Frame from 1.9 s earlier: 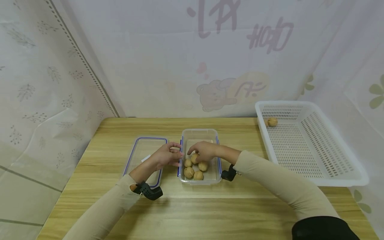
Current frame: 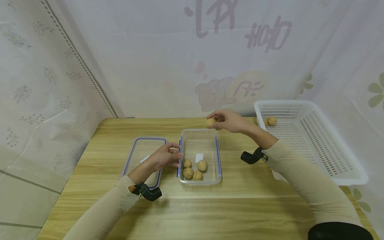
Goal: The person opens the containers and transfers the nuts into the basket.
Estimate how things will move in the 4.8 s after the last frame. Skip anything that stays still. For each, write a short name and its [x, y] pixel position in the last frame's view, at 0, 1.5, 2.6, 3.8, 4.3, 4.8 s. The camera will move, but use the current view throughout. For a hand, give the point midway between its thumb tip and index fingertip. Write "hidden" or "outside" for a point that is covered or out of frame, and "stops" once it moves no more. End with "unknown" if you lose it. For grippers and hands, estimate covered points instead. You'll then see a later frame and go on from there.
walnut: [211, 123] [273, 104] [286, 121] [282, 123] stops
right hand: [204, 123] [271, 102] [284, 121] [280, 121] [283, 118] [284, 110]

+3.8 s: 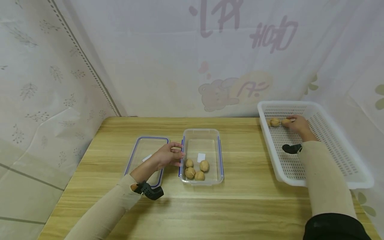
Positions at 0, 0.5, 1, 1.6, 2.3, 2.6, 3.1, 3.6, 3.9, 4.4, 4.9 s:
right hand: [283, 121] [287, 119] [288, 110] [279, 107] [253, 109] [241, 111] [220, 119] [200, 131] [194, 143] [193, 157] [197, 166]

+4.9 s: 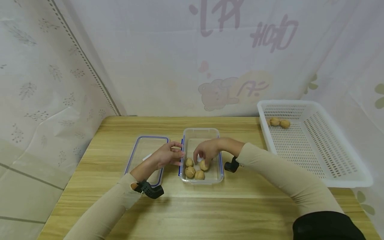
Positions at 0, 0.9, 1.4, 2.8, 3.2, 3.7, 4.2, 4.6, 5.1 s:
walnut: [205, 165] [204, 165] [201, 155] [253, 104] [275, 100] [291, 104] [297, 115] [298, 123] [296, 125]
right hand: [197, 165] [198, 167] [195, 157] [249, 101] [272, 98] [288, 102] [294, 112] [296, 122] [294, 124]

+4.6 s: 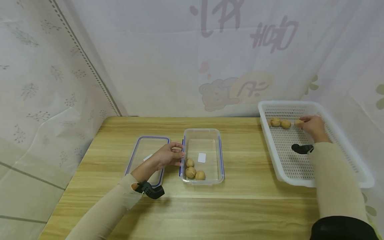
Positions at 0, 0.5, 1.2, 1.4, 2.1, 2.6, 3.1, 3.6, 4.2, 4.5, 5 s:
right hand: [297, 122] [294, 124] [293, 123] [294, 123] [294, 113] [280, 112] [260, 113] [237, 118] [213, 131] [201, 135] [190, 147]

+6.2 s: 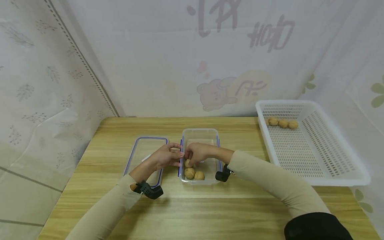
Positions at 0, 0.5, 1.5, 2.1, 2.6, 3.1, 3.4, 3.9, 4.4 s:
small walnut: [188, 163] [189, 163] [197, 144] [222, 123] [250, 110] [271, 111] [275, 115] [272, 126] [270, 130]
right hand: [182, 165] [183, 164] [190, 145] [216, 121] [245, 107] [266, 108] [270, 113] [268, 125] [264, 129]

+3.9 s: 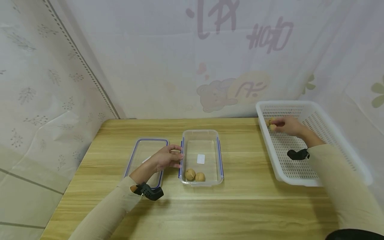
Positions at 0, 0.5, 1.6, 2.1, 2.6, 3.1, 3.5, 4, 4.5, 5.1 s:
right hand: [269, 126] [265, 130] [267, 123] [271, 116] [262, 116] [246, 117] [233, 121] [217, 130] [202, 138] [186, 152]

